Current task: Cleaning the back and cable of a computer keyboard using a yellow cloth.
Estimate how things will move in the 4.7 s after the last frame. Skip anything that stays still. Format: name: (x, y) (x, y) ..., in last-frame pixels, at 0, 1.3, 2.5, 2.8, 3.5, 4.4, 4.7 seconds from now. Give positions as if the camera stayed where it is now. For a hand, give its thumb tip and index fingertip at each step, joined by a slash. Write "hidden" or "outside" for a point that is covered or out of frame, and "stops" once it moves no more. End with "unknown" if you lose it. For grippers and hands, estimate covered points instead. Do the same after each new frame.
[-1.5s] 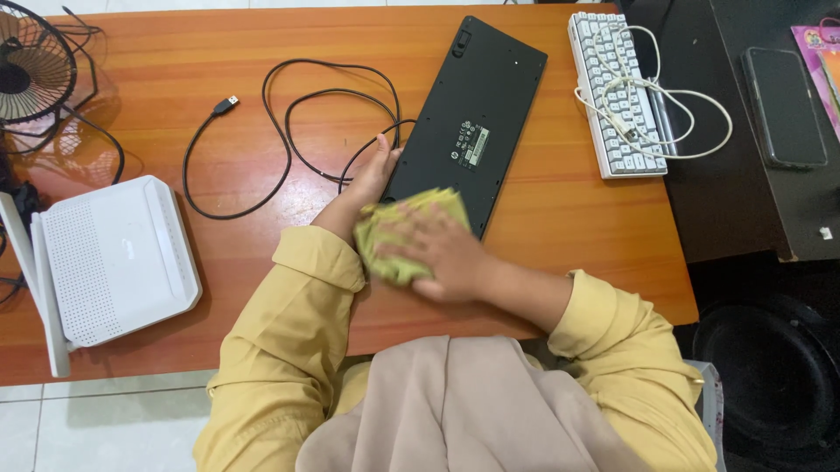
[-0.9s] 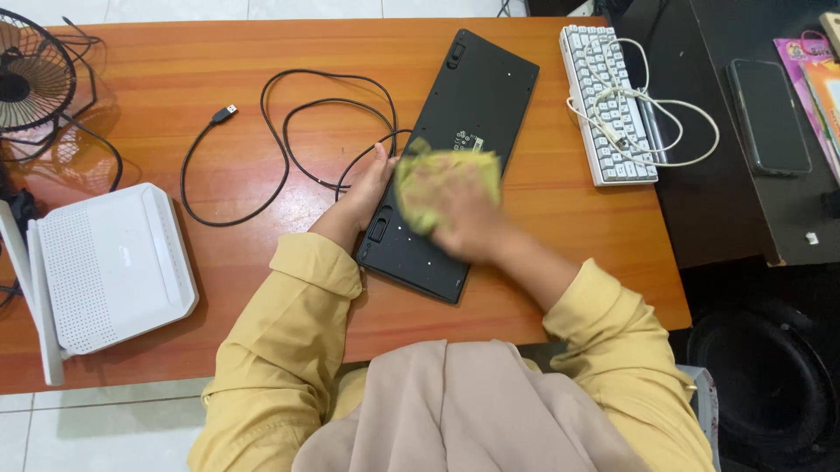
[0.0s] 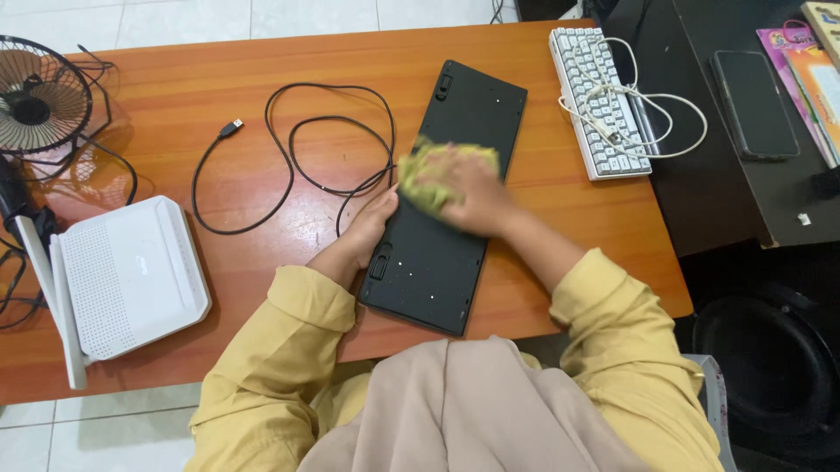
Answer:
yellow cloth: (444, 177) (509, 70) (441, 200) (439, 202) (408, 296) (403, 303) (468, 157)
left hand: (396, 193)/(410, 182) (411, 210)/(421, 188) (385, 187)/(417, 192) (370, 181)/(416, 196) (363, 180)/(417, 202) stops
right hand: (445, 208)/(421, 174) (472, 76)/(483, 51) (434, 245)/(405, 215) (437, 247)/(409, 207) (433, 347)/(381, 334) (437, 357)/(378, 340) (454, 207)/(434, 161)

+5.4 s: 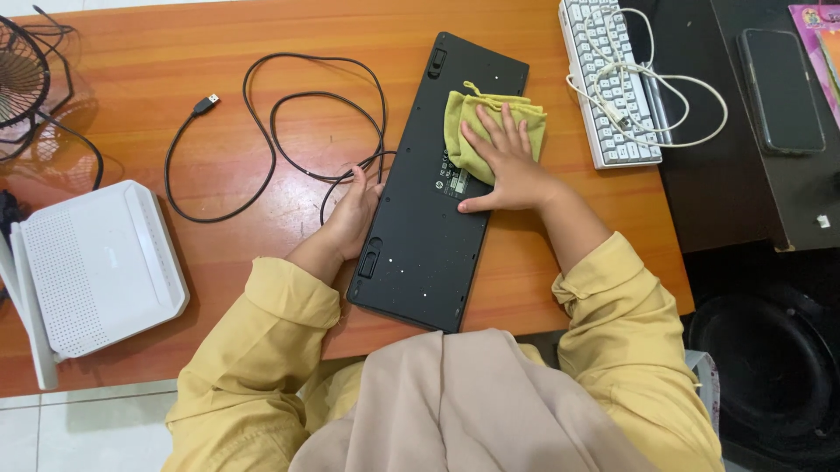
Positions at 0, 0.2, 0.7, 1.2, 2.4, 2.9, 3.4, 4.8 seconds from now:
yellow cloth: (492, 131) (492, 131) (493, 133) (493, 131) (493, 133) (493, 133) (492, 133) (396, 294)
right hand: (463, 213)/(462, 125) (461, 204)/(461, 124) (462, 206)/(462, 126) (463, 200)/(462, 124) (463, 200)/(461, 125) (465, 199)/(462, 125) (464, 200)/(461, 125) (413, 354)/(368, 340)

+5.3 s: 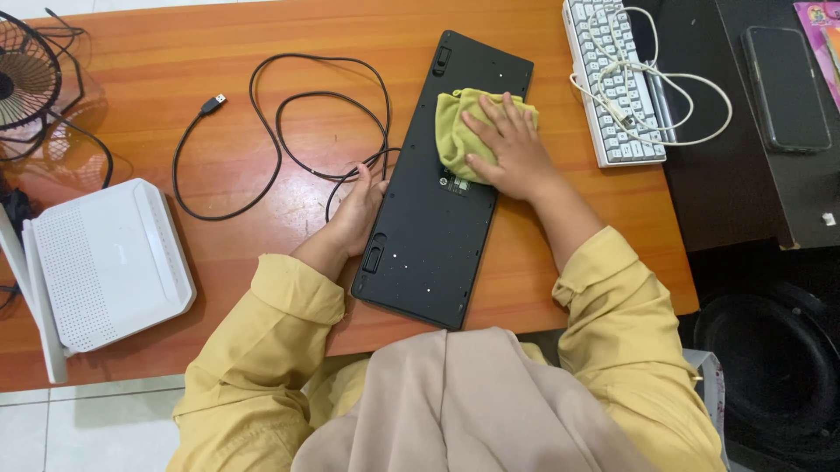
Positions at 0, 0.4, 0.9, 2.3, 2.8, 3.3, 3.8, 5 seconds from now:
yellow cloth: (483, 134) (399, 268) (442, 168) (433, 227) (386, 278) (460, 137) (470, 131) (493, 58)
left hand: (359, 162)/(411, 181) (360, 162)/(412, 175) (357, 162)/(407, 180) (368, 165)/(410, 176) (366, 164)/(413, 182) (363, 163)/(409, 179) (371, 165)/(415, 181) (400, 193)/(414, 181)
right hand: (461, 165)/(456, 121) (412, 332)/(371, 292) (442, 205)/(421, 163) (433, 269)/(407, 235) (395, 333)/(351, 309) (447, 168)/(437, 128) (447, 156)/(436, 122) (461, 61)/(462, 33)

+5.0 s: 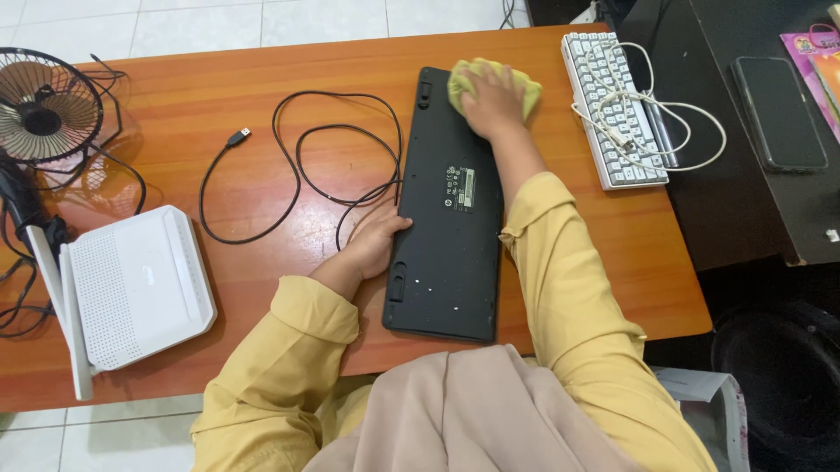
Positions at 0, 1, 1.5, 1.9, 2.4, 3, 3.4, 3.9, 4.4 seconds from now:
yellow cloth: (493, 89) (489, 92) (446, 197) (530, 120) (459, 110) (458, 135) (447, 202) (508, 153) (479, 171)
right hand: (463, 92)/(464, 67) (459, 100)/(463, 71) (439, 228)/(419, 197) (503, 125)/(515, 96) (434, 123)/(427, 96) (433, 157)/(424, 125) (436, 237)/(416, 199) (487, 170)/(485, 140) (457, 203)/(448, 167)

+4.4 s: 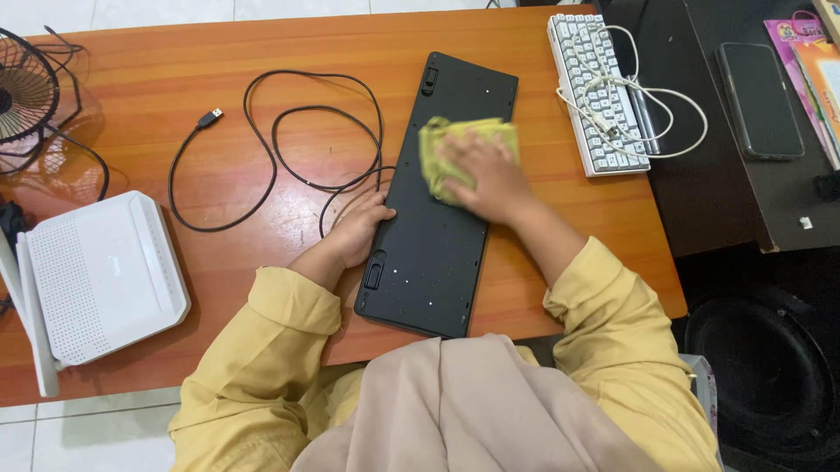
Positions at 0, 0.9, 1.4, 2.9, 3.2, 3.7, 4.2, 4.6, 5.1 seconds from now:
yellow cloth: (466, 157) (443, 193) (494, 137) (490, 139) (500, 130) (501, 131) (500, 134) (489, 148) (404, 285)
left hand: (391, 213)/(406, 195) (391, 213)/(406, 193) (394, 209)/(407, 199) (395, 208)/(406, 200) (395, 208)/(405, 202) (395, 207)/(405, 202) (396, 208)/(406, 199) (396, 208)/(405, 200) (376, 182)/(405, 187)
right hand: (444, 190)/(435, 153) (420, 236)/(406, 192) (464, 163)/(466, 129) (472, 178)/(462, 132) (478, 159)/(478, 122) (463, 167)/(477, 122) (442, 163)/(481, 118) (429, 209)/(466, 134) (413, 344)/(374, 308)

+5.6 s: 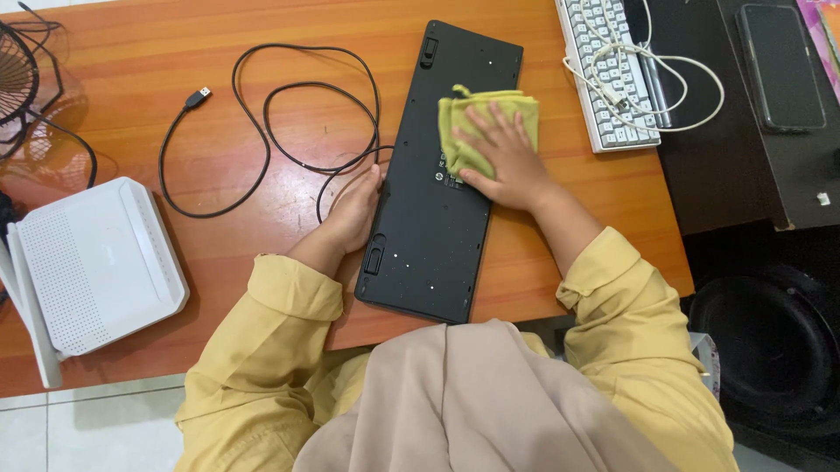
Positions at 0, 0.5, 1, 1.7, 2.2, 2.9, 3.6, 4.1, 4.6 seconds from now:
black wired keyboard: (441, 170) (441, 176) (441, 176) (442, 181) (439, 188) (440, 194) (444, 190) (438, 192) (437, 189)
yellow cloth: (487, 131) (394, 274) (421, 209) (478, 159) (478, 161) (473, 162) (386, 286) (491, 97) (419, 147)
left hand: (375, 165)/(404, 165) (373, 164)/(407, 171) (373, 164)/(406, 178) (375, 169)/(405, 175) (375, 170)/(407, 176) (377, 176)/(406, 179) (376, 173)/(409, 183) (374, 168)/(409, 177) (376, 171)/(407, 172)
right hand: (459, 180)/(453, 133) (410, 333)/(362, 319) (426, 257)/(406, 221) (464, 200)/(470, 150) (454, 212)/(455, 155) (458, 205)/(465, 148) (411, 329)/(368, 309) (460, 126)/(468, 92) (413, 189)/(398, 153)

